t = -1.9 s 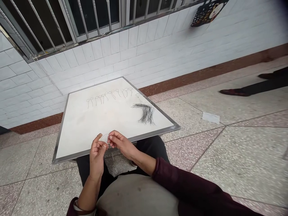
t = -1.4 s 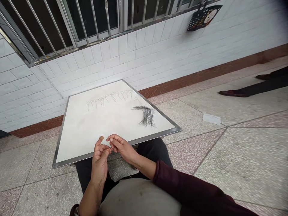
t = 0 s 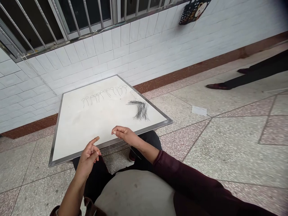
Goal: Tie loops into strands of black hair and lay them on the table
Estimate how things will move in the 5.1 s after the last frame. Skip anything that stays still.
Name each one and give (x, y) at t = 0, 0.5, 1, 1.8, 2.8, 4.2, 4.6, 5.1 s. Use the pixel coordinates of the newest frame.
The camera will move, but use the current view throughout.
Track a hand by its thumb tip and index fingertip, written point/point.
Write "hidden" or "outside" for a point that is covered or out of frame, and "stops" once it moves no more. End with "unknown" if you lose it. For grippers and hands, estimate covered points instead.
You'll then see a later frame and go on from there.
left hand: (99, 149)/(97, 138) (107, 141)/(104, 132) (108, 147)/(107, 134) (104, 139)/(101, 128) (103, 139)/(100, 131) (104, 140)/(101, 132) (104, 141)/(103, 135) (87, 140)/(84, 134)
right hand: (114, 132)/(113, 135) (112, 135)/(111, 137) (113, 138)/(112, 141) (111, 139)/(110, 134) (110, 144)/(105, 141) (110, 144)/(108, 144) (111, 146)/(108, 146) (118, 139)/(115, 139)

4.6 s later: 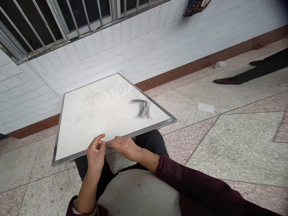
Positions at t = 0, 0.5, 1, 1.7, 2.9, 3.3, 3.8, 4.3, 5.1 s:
black hair strand: (107, 142) (103, 139) (98, 139) (100, 141) (100, 143) (100, 143) (102, 142) (105, 142) (128, 107)
left hand: (105, 141)/(104, 135) (87, 140)/(85, 134) (93, 138)/(89, 131) (97, 139)/(93, 132) (95, 141)/(92, 134) (94, 141)/(91, 135) (88, 141)/(85, 134) (103, 139)/(99, 129) (105, 143)/(104, 137)
right hand: (112, 145)/(110, 146) (119, 138)/(117, 139) (102, 142)/(100, 138) (104, 141)/(101, 142) (108, 144)/(104, 144) (108, 144)/(104, 144) (118, 140)/(115, 140) (108, 144)/(107, 145) (133, 112)/(133, 114)

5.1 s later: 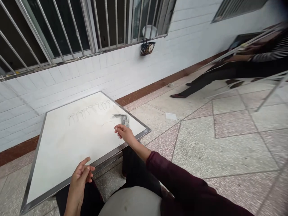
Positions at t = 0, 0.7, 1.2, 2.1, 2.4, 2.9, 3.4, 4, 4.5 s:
black hair strand: (110, 123) (120, 116) hidden hidden hidden hidden hidden hidden hidden
looped black hair strand: (69, 120) (69, 120) (69, 120) (69, 120) (69, 120) (68, 120) (72, 133) (81, 141) (78, 146)
left hand: (90, 164)/(89, 157) (95, 162)/(94, 158) (94, 161)/(93, 157) (79, 157)/(79, 155) (79, 157)/(81, 155) (79, 157)/(79, 154) (76, 158)/(73, 153) (74, 158)/(69, 154) (82, 149)/(78, 145)
right hand: (115, 128)/(115, 129) (124, 118)/(122, 118) (120, 123)/(118, 121) (71, 129)/(70, 127) (66, 132)/(67, 128) (67, 131)/(69, 126) (76, 147)/(74, 141) (85, 146)/(84, 147) (84, 154)/(87, 156)

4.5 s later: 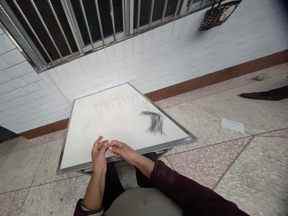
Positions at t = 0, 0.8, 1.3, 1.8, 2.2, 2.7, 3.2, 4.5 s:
looped black hair strand: (103, 137) (116, 144) (113, 145) (113, 147) (114, 149) (117, 156) (115, 156) (118, 159)
left hand: (106, 141)/(102, 136) (117, 149)/(106, 138) (115, 150)/(107, 140) (114, 151)/(106, 141) (112, 155)/(107, 141) (111, 161)/(111, 147) (112, 163)/(112, 149) (116, 163)/(116, 151)
right hand: (109, 147)/(111, 149) (119, 142)/(116, 142) (117, 144)/(113, 142) (119, 144)/(113, 141) (120, 144)/(114, 142) (126, 148)/(119, 150) (123, 150)/(116, 150) (125, 154)/(119, 154)

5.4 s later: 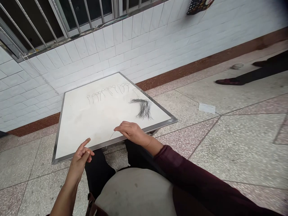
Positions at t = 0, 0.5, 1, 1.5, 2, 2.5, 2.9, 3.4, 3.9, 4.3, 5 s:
looped black hair strand: (111, 136) (111, 137) (111, 136) (108, 139) (106, 139) (106, 139) (104, 139) (104, 138) (104, 139) (102, 140) (97, 138)
left hand: (92, 147)/(90, 138) (109, 140)/(104, 129) (109, 140)/(105, 129) (108, 140)/(105, 129) (106, 137)/(100, 128) (104, 136)/(98, 128) (103, 136)/(98, 128) (102, 136)/(96, 128) (102, 136)/(98, 130) (99, 137)/(95, 131) (85, 138)/(80, 132)
right hand: (120, 129)/(115, 131) (115, 135)/(111, 135) (114, 134)/(112, 136) (112, 138)/(109, 140) (110, 140)/(107, 140) (108, 140)/(105, 139) (108, 140)/(103, 140) (108, 140)/(103, 138) (108, 140)/(103, 139) (108, 141)/(104, 142) (109, 137)/(106, 137)

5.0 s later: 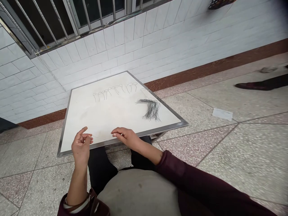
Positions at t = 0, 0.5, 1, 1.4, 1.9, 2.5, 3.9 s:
looped black hair strand: (102, 135) (100, 138) (99, 142) (103, 140) (103, 136) (105, 138) (111, 134)
left hand: (91, 134)/(86, 128) (98, 135)/(94, 130) (90, 136)/(87, 132) (86, 136)/(81, 130) (100, 138)/(94, 129) (102, 142)/(100, 134) (106, 140)/(102, 131)
right hand: (113, 135)/(111, 135) (104, 139)/(100, 140) (108, 143)/(107, 144) (120, 142)/(119, 145) (107, 137)/(104, 136) (110, 137)/(107, 137) (119, 129)/(116, 131)

